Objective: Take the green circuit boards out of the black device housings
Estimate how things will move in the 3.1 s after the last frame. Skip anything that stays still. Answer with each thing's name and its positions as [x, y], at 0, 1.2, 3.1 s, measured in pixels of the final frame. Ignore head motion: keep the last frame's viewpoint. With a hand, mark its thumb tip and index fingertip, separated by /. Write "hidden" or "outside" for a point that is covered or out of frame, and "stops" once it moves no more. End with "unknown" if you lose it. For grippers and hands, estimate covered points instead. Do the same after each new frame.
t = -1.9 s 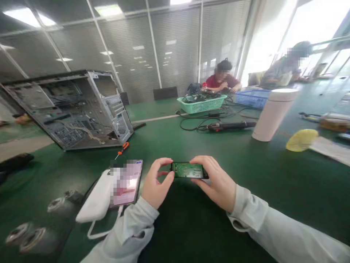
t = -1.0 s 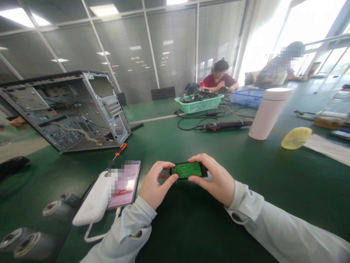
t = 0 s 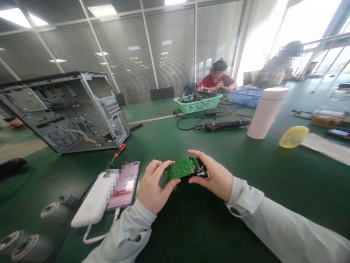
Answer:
green circuit board with display: [181, 168] [163, 160] [170, 161]
black device housing: [197, 172] [197, 161] [320, 168]
left hand: [178, 177]/[175, 165] [159, 162]/[172, 162] [169, 166]/[169, 164]
right hand: [188, 179]/[188, 152] [198, 156]/[191, 170] [283, 167]/[273, 142]

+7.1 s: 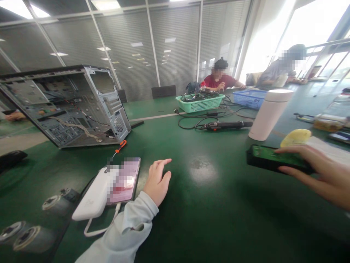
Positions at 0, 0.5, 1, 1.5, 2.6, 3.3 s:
green circuit board with display: hidden [179, 170] [188, 167] [186, 167] [188, 168] [170, 158]
black device housing: hidden [181, 172] [191, 170] [188, 173] [191, 172] [193, 169]
left hand: [167, 172]/[171, 162] [173, 169]/[171, 161] [168, 166]/[172, 177] [165, 165]/[170, 158] [175, 173]/[177, 164] [167, 161]/[170, 160]

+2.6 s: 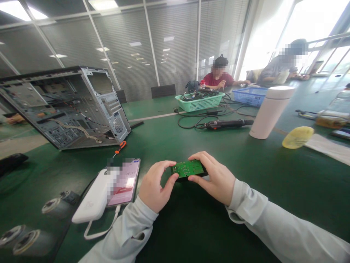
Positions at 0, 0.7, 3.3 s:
green circuit board with display: [188, 169] [169, 158] [170, 158]
left hand: [175, 174]/[176, 165] [166, 162]/[169, 160] [169, 163]/[169, 159]
right hand: [190, 174]/[189, 161] [191, 172]/[193, 147] unknown

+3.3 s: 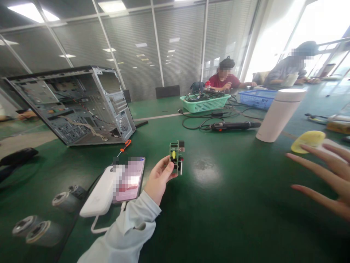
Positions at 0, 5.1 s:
left hand: [176, 162]/[175, 158] [167, 172]/[176, 169]

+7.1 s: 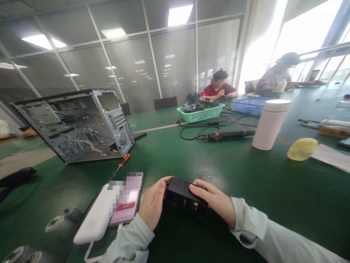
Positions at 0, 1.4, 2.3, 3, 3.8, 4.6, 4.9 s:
green circuit board with display: hidden [190, 185] [169, 176] [167, 180] [166, 179] [169, 174] [169, 173]
black device housing: [186, 196] [196, 188] [197, 184] [200, 185] [233, 174] [283, 182] [324, 188]
left hand: [162, 179]/[174, 180] [176, 191]/[178, 185] [166, 177]/[172, 177] [164, 184]/[178, 185] [164, 182]/[176, 184] [166, 177]/[174, 179] [174, 182]/[168, 179]
right hand: [187, 186]/[191, 194] [192, 192]/[191, 176] [195, 189]/[193, 161] [198, 170]/[193, 187] [237, 179]/[230, 162] unknown

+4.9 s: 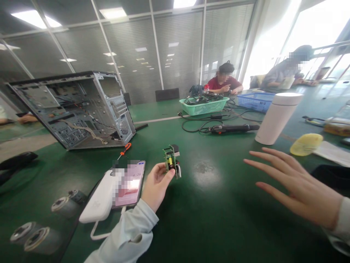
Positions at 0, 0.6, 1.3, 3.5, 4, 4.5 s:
green circuit board with display: [172, 161] [184, 180] [199, 179] hidden hidden [286, 167]
black device housing: [331, 178] [331, 178] [331, 178] [331, 178] [305, 174] [289, 171]
left hand: [177, 170]/[171, 167] [187, 185]/[185, 173] [171, 171]/[173, 161] [171, 171]/[178, 172] [171, 171]/[178, 172] [174, 176]/[179, 173]
right hand: [260, 184]/[246, 161] [187, 184]/[183, 171] [193, 171]/[187, 184] unknown

